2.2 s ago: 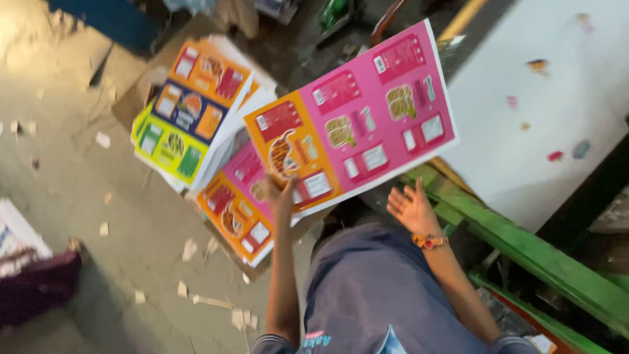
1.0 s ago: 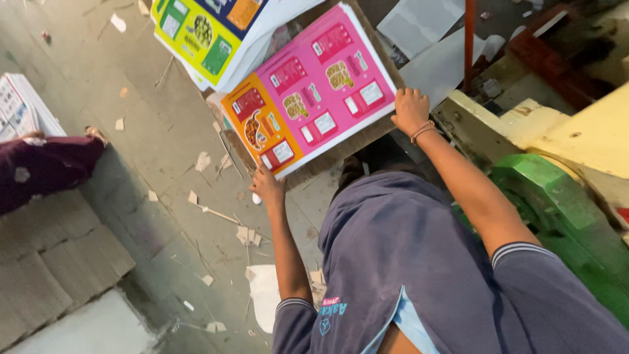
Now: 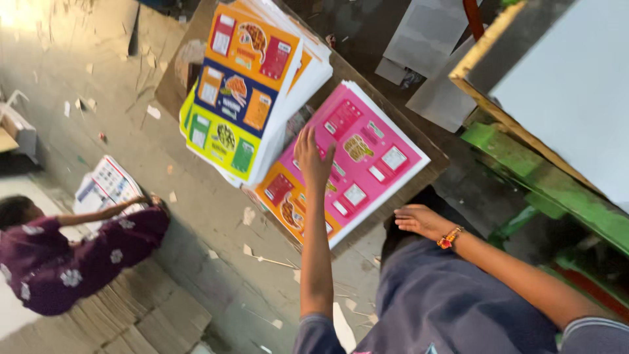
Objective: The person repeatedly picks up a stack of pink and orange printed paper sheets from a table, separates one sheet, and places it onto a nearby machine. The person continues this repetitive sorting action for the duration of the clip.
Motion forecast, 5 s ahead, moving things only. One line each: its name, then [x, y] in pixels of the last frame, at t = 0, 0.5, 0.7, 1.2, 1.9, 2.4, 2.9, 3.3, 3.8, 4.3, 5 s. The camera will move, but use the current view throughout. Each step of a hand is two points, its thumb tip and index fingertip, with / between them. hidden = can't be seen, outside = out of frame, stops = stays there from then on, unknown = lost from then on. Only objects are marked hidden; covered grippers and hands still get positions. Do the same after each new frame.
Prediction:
pink and orange printed sheet: hidden hidden hidden hidden outside [402, 121] [333, 177] [336, 172] [338, 179] [338, 179] hidden
pink and orange printed sheet: hidden hidden hidden hidden hidden outside hidden hidden hidden outside [347, 159]
left hand: [336, 143]/[311, 126] [360, 105]/[334, 91] [324, 111]/[296, 102] [235, 252]/[220, 258] [556, 194]/[552, 173] [342, 185]/[337, 172] [272, 186]/[230, 188] [273, 195]/[250, 203] [316, 192]/[296, 194] [525, 185]/[519, 149] [299, 219]/[282, 211]
right hand: [397, 207]/[395, 208] [394, 171]/[391, 174] [402, 173]/[404, 172] [471, 184]/[472, 176] outside [532, 164]/[512, 154] [424, 135]/[429, 128] [408, 155]/[419, 133] [451, 185]/[457, 153] outside [477, 143]/[471, 131]

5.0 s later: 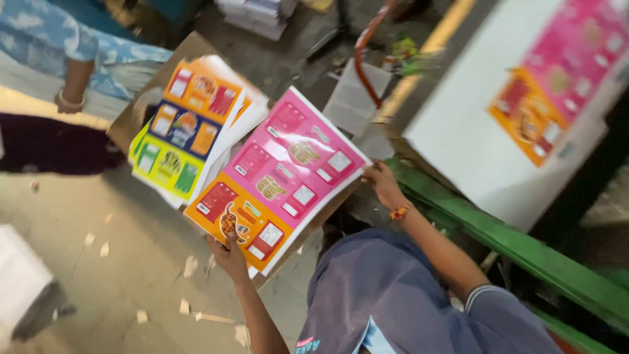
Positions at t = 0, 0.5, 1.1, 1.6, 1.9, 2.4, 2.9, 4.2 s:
pink and orange printed sheet: [277, 182] [269, 196] [266, 197] [266, 197] [266, 197] [266, 197] hidden hidden
pink and orange printed sheet: [560, 81] [560, 81] [560, 81] [560, 81] [463, 107] [293, 193] [259, 196] [271, 197]
pink and orange printed sheet: hidden hidden hidden hidden [537, 20] hidden hidden [557, 80]
left hand: [233, 230]/[218, 223] [245, 239]/[204, 243] [276, 254]/[266, 241] [282, 248]/[267, 232] [361, 189]/[349, 170] [254, 229]/[238, 225] [226, 235]/[194, 245] [327, 205]/[317, 193]
right hand: [368, 164]/[365, 158] [328, 179]/[335, 160] [327, 198]/[329, 171] [600, 121]/[601, 111] [433, 138]/[441, 128] [377, 173]/[374, 171] [326, 169]/[332, 162] [531, 86]/[557, 77]

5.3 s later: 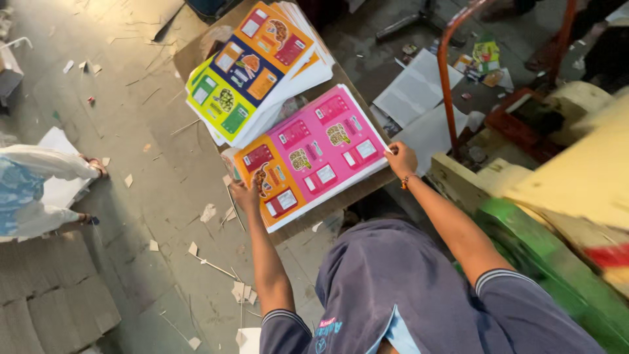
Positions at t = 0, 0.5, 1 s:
left hand: [257, 164]/[226, 164] [266, 180]/[244, 182] [289, 190]/[257, 188]
right hand: [378, 144]/[386, 141] [377, 139]/[382, 143] [385, 162]/[412, 144]

